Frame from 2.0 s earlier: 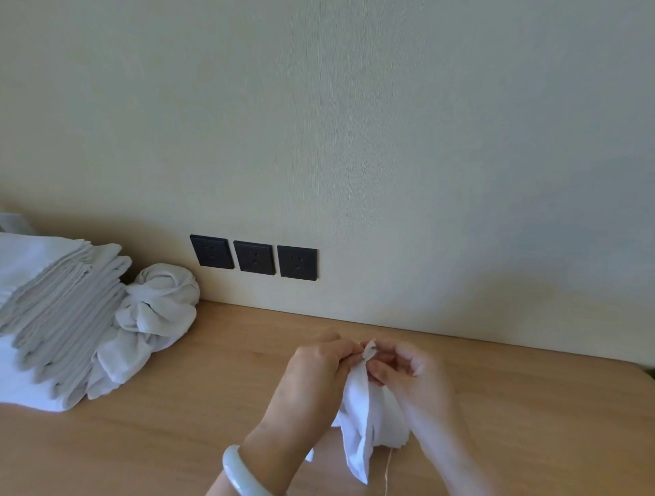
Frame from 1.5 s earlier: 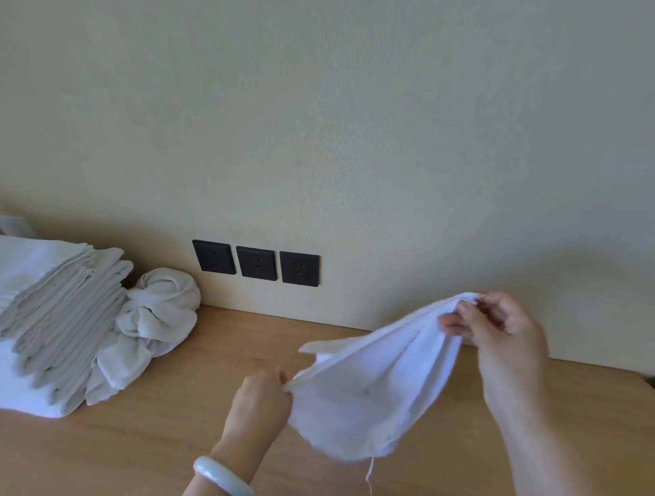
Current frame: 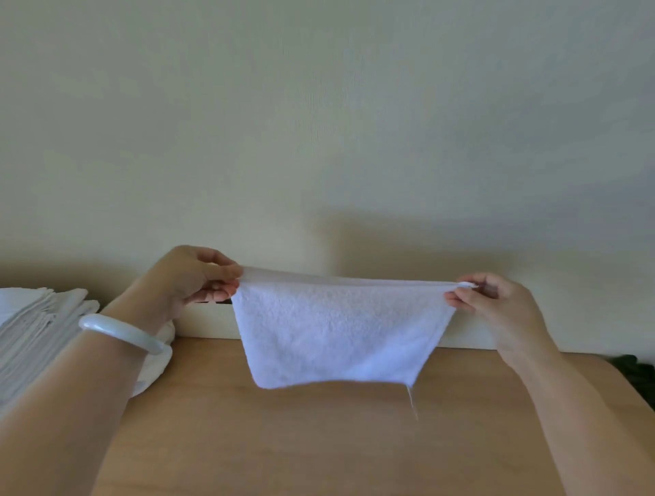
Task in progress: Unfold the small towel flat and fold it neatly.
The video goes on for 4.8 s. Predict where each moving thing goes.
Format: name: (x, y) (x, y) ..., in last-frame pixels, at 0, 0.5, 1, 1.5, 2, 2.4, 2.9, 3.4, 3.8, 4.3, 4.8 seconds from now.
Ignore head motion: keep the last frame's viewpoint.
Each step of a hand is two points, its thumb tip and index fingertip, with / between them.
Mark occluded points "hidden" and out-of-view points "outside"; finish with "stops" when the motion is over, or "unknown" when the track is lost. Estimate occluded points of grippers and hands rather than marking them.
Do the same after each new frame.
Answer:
small white towel with a loose thread: (343, 329) (341, 433) (343, 444) (344, 454) (344, 461) stops
left hand: (241, 275)/(238, 274) outside outside outside (305, 461)/(296, 427) (303, 437)/(300, 417) (285, 401)/(274, 377) (277, 393)/(265, 371) (285, 427)/(283, 397) (271, 488)/(271, 449) outside
right hand: (460, 291)/(459, 284) outside outside outside (317, 459)/(320, 428) (348, 427)/(356, 404) (381, 378)/(399, 366) (389, 379)/(409, 366) (389, 411)/(397, 387) (407, 466)/(414, 434) outside

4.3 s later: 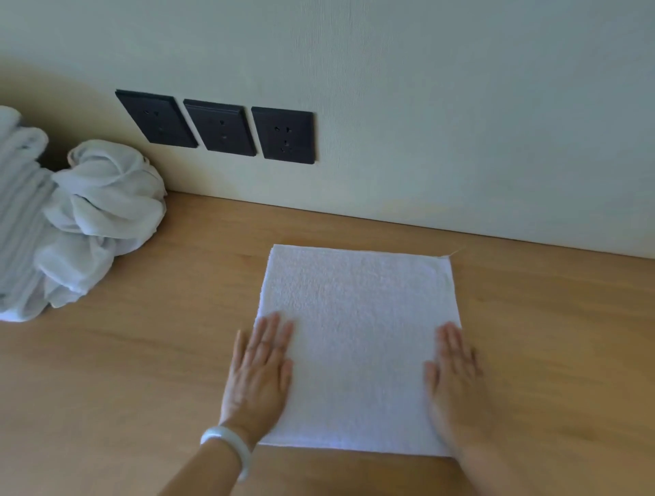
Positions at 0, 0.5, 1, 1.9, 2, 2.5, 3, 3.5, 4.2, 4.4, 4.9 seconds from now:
small white towel with a loose thread: (360, 344) (360, 344) (360, 339) (364, 364) (364, 362) (363, 359) stops
left hand: (282, 360)/(282, 324) (311, 432)/(317, 383) (260, 395)/(284, 391) (262, 307)/(266, 310) (270, 297)/(271, 301) (269, 295)/(272, 302) (339, 338)/(346, 314) (279, 320)/(265, 292) (266, 350)/(261, 314) (291, 344)/(282, 308) (273, 331)/(261, 299)
right hand: (434, 361)/(447, 329) (404, 429)/(406, 384) (461, 414)/(432, 404) (450, 328)/(454, 347) (452, 320)/(457, 332) (457, 323)/(458, 336) (348, 347)/(345, 320) (436, 327)/(454, 302) (429, 358)/(436, 329) (401, 352)/(409, 318) (426, 344)/(440, 314)

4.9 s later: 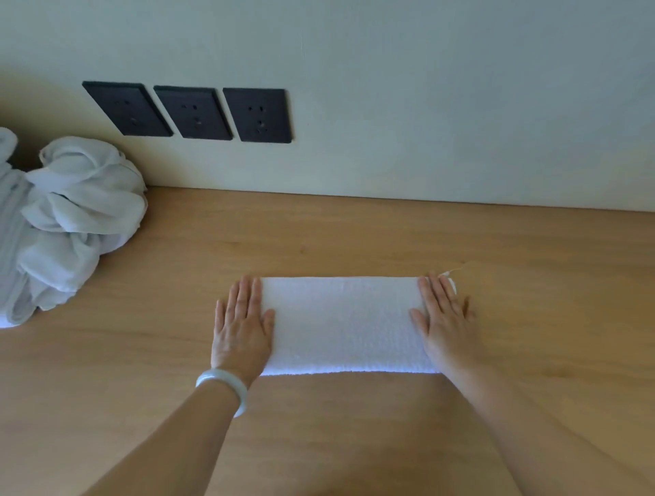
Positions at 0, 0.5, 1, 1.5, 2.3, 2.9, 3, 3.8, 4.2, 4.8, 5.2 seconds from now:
small white towel with a loose thread: (350, 324) (343, 330) (161, 217) outside outside outside outside stops
small white towel: hidden hidden hidden hidden hidden hidden hidden (101, 196) (112, 164) (363, 185) (440, 236)
crumpled white towel: (78, 215) (78, 215) (78, 215) (78, 215) (78, 215) (78, 215) (78, 215) (109, 216) (110, 250) (227, 239) (227, 239)
left hand: (267, 309)/(252, 282) (247, 336)/(255, 323) outside/(2, 154) outside outside outside outside (50, 208)/(52, 185) (9, 100)/outside (296, 228)/(299, 228) (471, 170)/(440, 182)
right hand: (414, 307)/(425, 279) (415, 301)/(410, 297) (214, 132)/(200, 129) outside outside outside outside (67, 188)/(85, 204) (85, 44)/(112, 81) (399, 5)/outside (474, 80)/(475, 40)

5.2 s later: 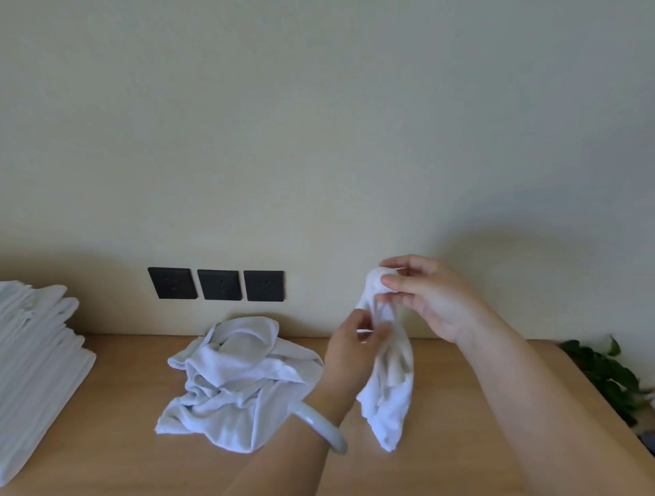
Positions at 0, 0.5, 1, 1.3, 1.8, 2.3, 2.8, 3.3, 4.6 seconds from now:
small white towel: (387, 363) (348, 396) (368, 406) (353, 412) (357, 415) (360, 395) (374, 427) (371, 436) (407, 375)
left hand: (392, 325)/(380, 331) (307, 350)/(321, 355) (294, 391)/(292, 404) (271, 481)/(272, 472) (286, 411)/(263, 402) (279, 336)/(284, 352) (355, 343)/(359, 371) (357, 364)/(357, 369) (291, 304)/(300, 307)
right hand: (385, 285)/(382, 269) (385, 419)/(393, 424) (438, 367)/(415, 367) (460, 450)/(456, 443) (453, 389)/(452, 394) (417, 320)/(413, 328) (366, 343)/(366, 359) (369, 337)/(359, 373) (520, 323)/(520, 340)

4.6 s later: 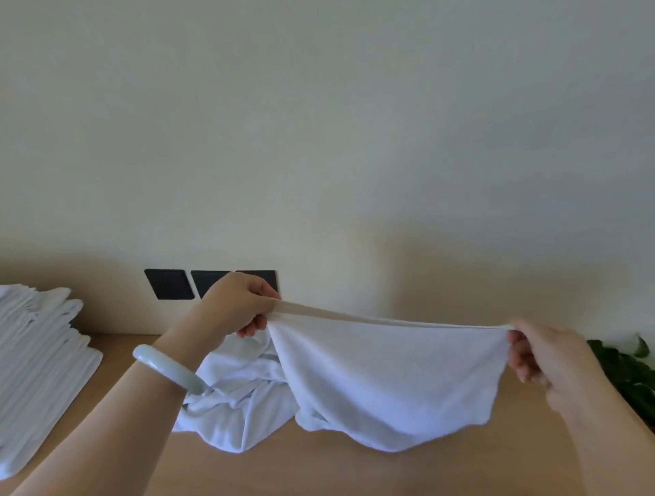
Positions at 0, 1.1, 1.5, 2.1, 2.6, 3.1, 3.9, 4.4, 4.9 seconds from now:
small white towel: (389, 376) (383, 438) (389, 438) (389, 438) (389, 438) (385, 431) (385, 455) (387, 459) (376, 458)
crumpled white towel: (241, 391) (241, 391) (241, 391) (228, 376) (188, 383) stops
left hand: (268, 304)/(276, 307) outside outside/(322, 473) (282, 415)/(274, 388) (315, 386)/(309, 382) (313, 357)/(327, 352) (307, 367)/(308, 365) (298, 364)/(298, 364) (315, 362)/(309, 349)
right hand: (511, 322)/(510, 340) outside (381, 491)/(385, 440) (350, 445)/(348, 426) (354, 444)/(351, 423) (354, 445)/(349, 419) (440, 375)/(442, 380) (439, 371)/(443, 374) (399, 366)/(399, 352)

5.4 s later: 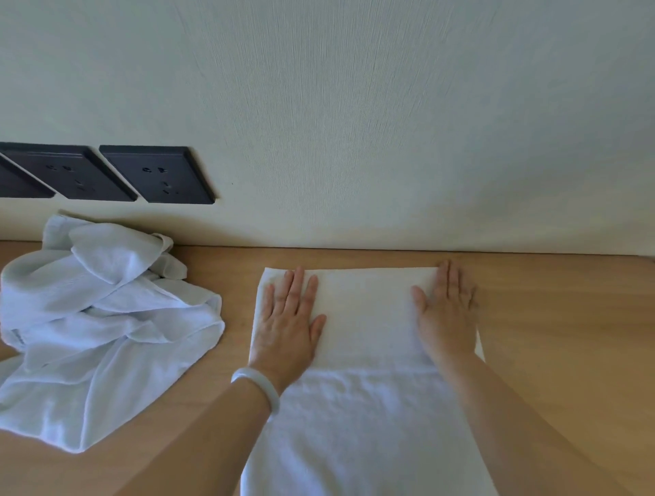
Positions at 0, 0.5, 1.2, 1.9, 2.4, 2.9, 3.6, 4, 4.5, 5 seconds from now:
small white towel: (366, 380) (366, 380) (366, 380) (365, 379) (344, 488) (339, 457) (335, 429) stops
left hand: (319, 314)/(307, 279) (327, 337)/(315, 300) (329, 442)/(328, 391) outside outside (223, 423)/(224, 433) (222, 358)/(222, 366) (305, 419)/(313, 389) (253, 408)/(232, 366) (253, 409)/(244, 364)
right hand: (419, 284)/(445, 265) (402, 324)/(425, 296) (374, 429)/(387, 385) outside/(449, 489) outside (447, 426)/(443, 426) (443, 356)/(438, 366) (323, 416)/(329, 380) (401, 389)/(424, 353) (420, 392)/(429, 354)

